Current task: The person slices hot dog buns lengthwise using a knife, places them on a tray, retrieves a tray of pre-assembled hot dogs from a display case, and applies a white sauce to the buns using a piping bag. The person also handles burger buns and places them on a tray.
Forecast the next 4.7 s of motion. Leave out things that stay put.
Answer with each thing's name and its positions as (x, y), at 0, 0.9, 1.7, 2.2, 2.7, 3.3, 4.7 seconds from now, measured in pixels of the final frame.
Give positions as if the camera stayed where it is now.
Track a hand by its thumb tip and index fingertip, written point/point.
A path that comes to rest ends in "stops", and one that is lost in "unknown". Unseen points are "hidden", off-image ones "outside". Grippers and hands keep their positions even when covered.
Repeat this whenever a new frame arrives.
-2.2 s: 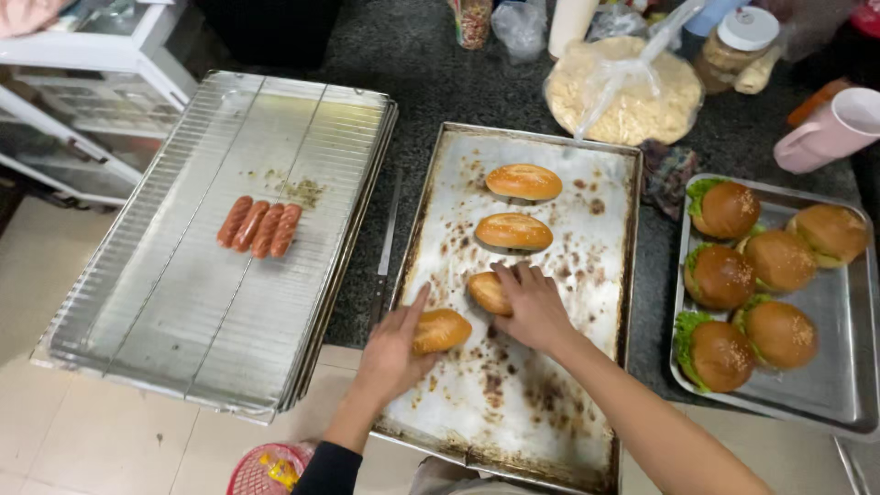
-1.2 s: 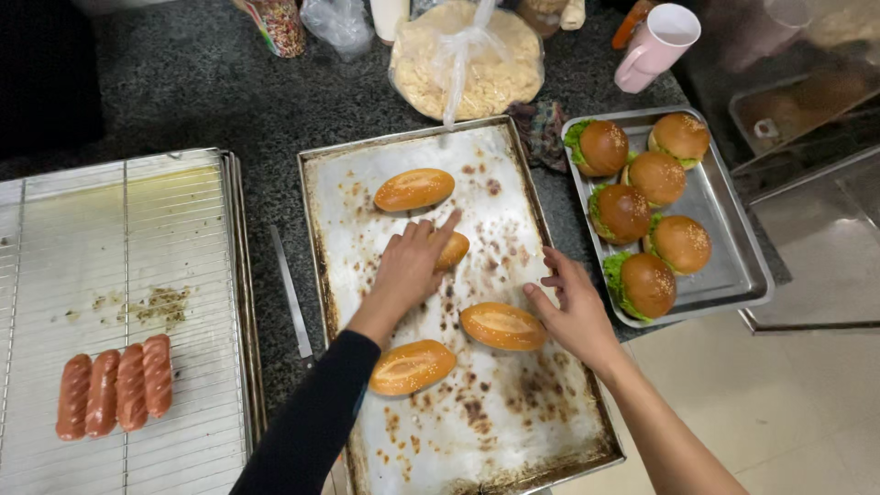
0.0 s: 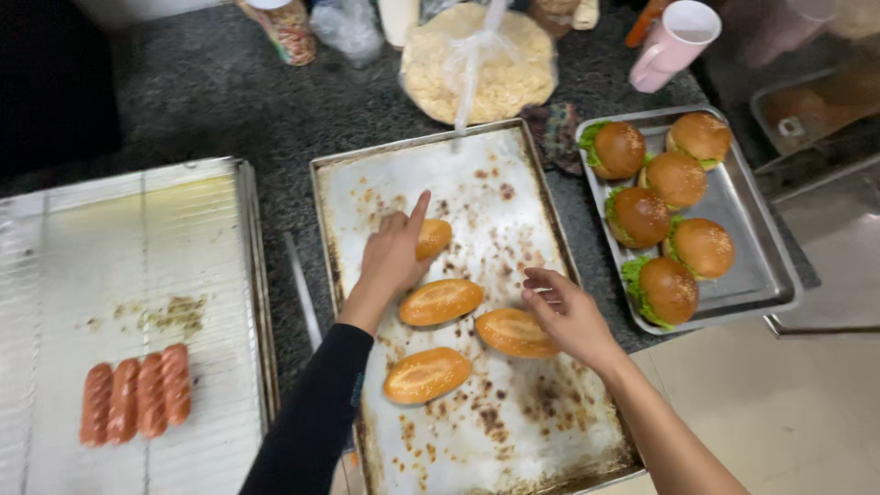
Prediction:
sesame hot dog bun: (421, 241) (410, 245) (425, 229) (496, 240) (502, 258) (462, 261) (475, 254)
long bread knife: (305, 305) (320, 303) (335, 260) (489, 253) (503, 243) (463, 262) (476, 257)
left hand: (431, 259)/(425, 189) (325, 373)/(297, 354) (327, 353)/(323, 353) (532, 358)/(512, 361) (569, 379)/(539, 380) (506, 389)/(479, 383) (515, 387)/(485, 379)
right hand: (525, 294)/(526, 272) (409, 221)/(410, 212) (405, 203)/(396, 219) (540, 195)/(478, 215) (546, 213)/(484, 233) (486, 217)/(436, 241) (496, 208)/(450, 237)

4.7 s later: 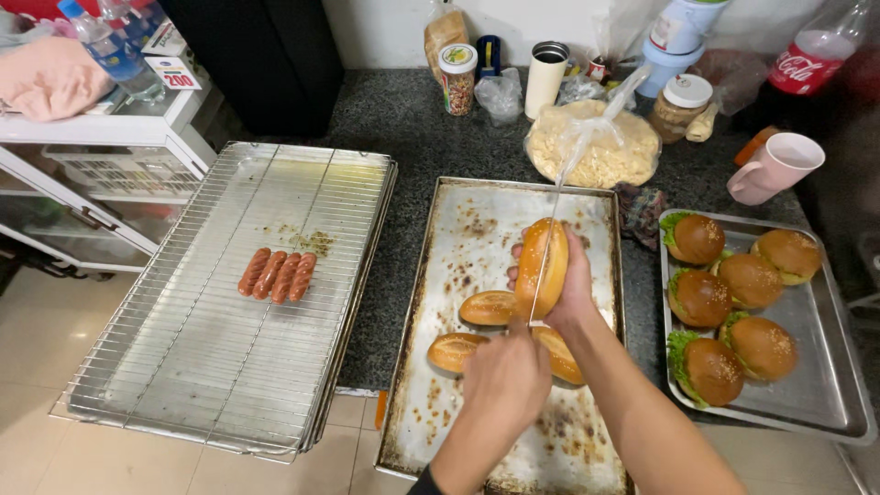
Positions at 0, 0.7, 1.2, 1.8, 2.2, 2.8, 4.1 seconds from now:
sesame hot dog bun: (542, 268) (554, 262) (573, 248) (573, 247) (591, 238) (556, 231) (442, 268)
long bread knife: (542, 268) (557, 261) (563, 287) (558, 291) (563, 305) (427, 281) (427, 271)
left hand: (539, 341)/(518, 335) (550, 341)/(530, 334) (556, 350)/(532, 338) (556, 351)/(536, 343) (554, 352)/(535, 347) (412, 340)/(411, 343) (413, 335)/(414, 330)
right hand: (567, 224)/(526, 235) (586, 215)/(544, 223) (592, 211)/(556, 214) (593, 207)/(557, 210) (604, 200)/(576, 203) (590, 206)/(567, 204) (474, 301)/(478, 303)

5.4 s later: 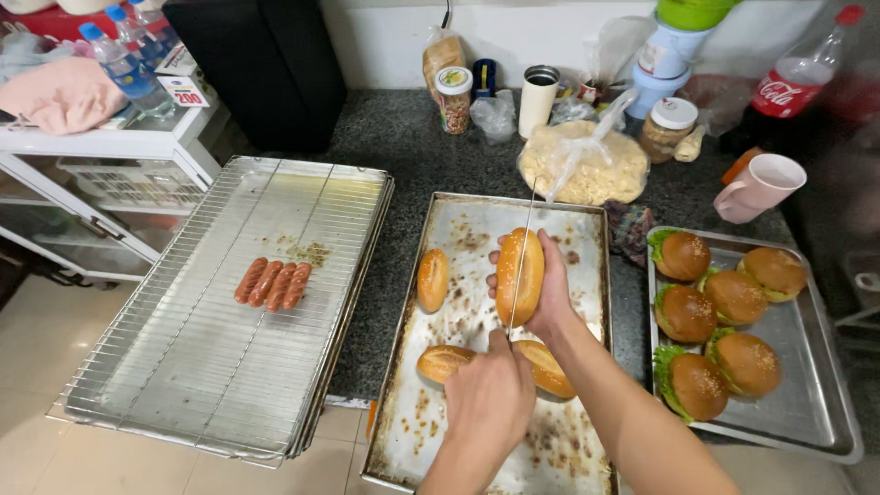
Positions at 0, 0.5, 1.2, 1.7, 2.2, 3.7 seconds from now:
sesame hot dog bun: (520, 276) (507, 278) (516, 269) (518, 272) (529, 262) (485, 288)
long bread knife: (520, 272) (507, 268) (511, 285) (515, 277) (516, 310) (410, 295)
left hand: (519, 343)/(503, 345) (509, 346)/(492, 350) (510, 346)/(494, 353) (514, 350)/(500, 357) (514, 359)/(498, 368) (391, 354)/(402, 358)
right hand: (540, 231)/(500, 242) (529, 235)/(491, 245) (534, 229)/(498, 239) (543, 226)/(505, 234) (544, 223)/(512, 230) (511, 246)/(515, 251)

